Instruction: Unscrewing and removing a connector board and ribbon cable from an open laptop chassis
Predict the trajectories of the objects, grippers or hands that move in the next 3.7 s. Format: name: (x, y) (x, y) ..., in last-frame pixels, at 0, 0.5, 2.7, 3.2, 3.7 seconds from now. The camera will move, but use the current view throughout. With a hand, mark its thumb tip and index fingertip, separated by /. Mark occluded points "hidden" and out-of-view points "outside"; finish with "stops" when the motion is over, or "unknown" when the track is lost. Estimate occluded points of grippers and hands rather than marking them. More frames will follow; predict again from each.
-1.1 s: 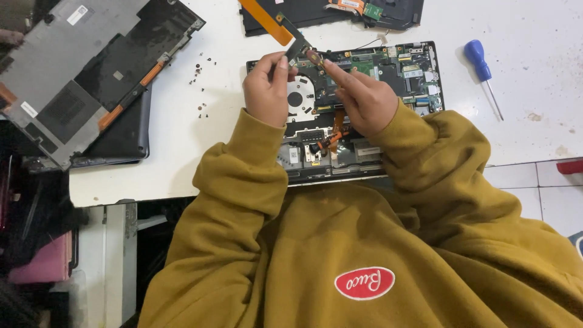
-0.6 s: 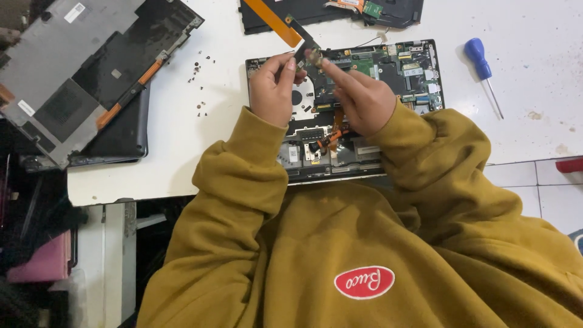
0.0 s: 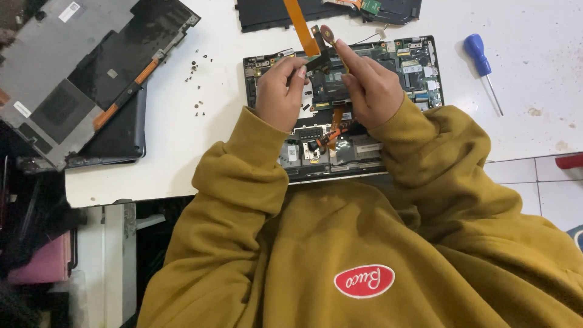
black connector board with orange ribbon cable: (310, 45) (348, 66) hidden hidden hidden
yellow-handled screwdriver: (343, 64) (372, 60) hidden hidden (365, 13)
left hand: (302, 69)/(313, 67) (333, 90)/(333, 80) (310, 67)/(311, 47) (312, 70)/(312, 54) (313, 73)/(314, 61)
right hand: (349, 73)/(344, 44) (351, 72)/(368, 21) unknown

